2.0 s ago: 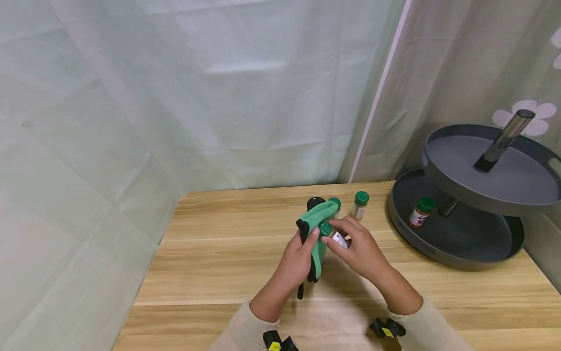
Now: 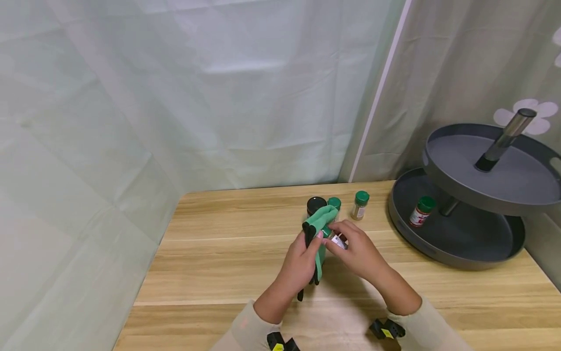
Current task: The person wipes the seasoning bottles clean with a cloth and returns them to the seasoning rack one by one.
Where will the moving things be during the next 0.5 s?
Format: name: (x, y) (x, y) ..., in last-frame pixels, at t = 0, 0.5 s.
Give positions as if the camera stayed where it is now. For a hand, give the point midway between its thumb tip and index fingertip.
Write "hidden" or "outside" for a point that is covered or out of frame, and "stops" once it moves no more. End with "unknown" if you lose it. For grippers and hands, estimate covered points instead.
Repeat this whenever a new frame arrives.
right hand: (315, 237) (312, 250)

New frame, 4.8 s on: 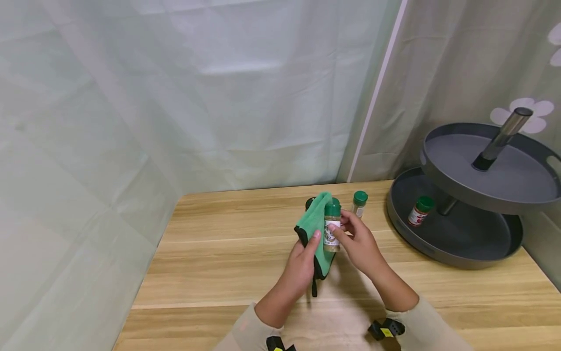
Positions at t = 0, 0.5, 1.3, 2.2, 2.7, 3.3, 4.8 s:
green cloth with black trim: (316, 227) (307, 221) (312, 228) (305, 221) (311, 227) (301, 218) (301, 219)
green-capped bottle of tan seasoning: (332, 228) (320, 240) (328, 231) (319, 236) (325, 229) (315, 238) (316, 237)
left hand: (313, 227) (302, 223) (307, 224) (300, 221) (306, 224) (295, 218) (295, 219)
right hand: (322, 219) (310, 230) (320, 221) (311, 228) (319, 221) (309, 231) (310, 229)

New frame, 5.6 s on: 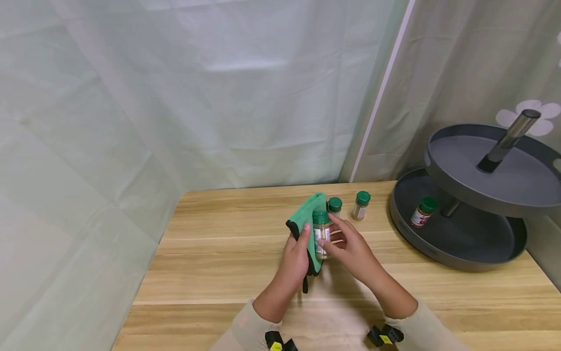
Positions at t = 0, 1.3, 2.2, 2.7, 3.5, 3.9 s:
green cloth with black trim: (307, 222) (303, 220) (311, 227) (309, 223) (324, 242) (324, 242)
green-capped bottle of tan seasoning: (322, 235) (319, 237) (326, 230) (325, 237) (344, 220) (342, 222)
left hand: (300, 220) (296, 219) (305, 222) (302, 222) (312, 229) (311, 231)
right hand: (314, 227) (310, 230) (317, 225) (313, 233) (331, 219) (332, 220)

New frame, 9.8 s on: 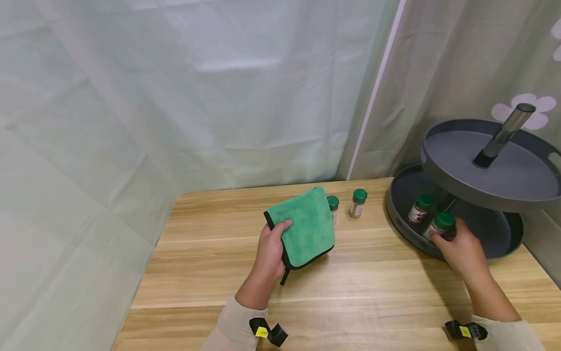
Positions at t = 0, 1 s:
green-capped bottle of tan seasoning: (438, 226) (425, 218)
right hand: (432, 230) (419, 219)

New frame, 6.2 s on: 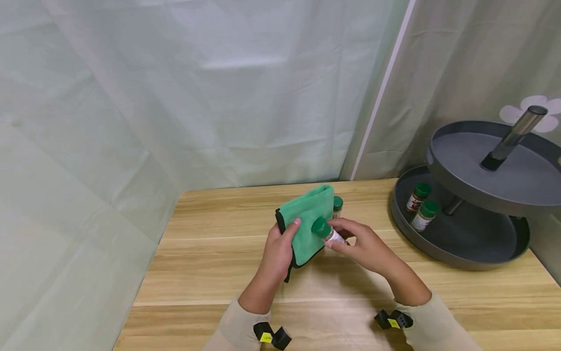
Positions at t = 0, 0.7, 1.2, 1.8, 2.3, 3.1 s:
left hand: (291, 216) (297, 219) stops

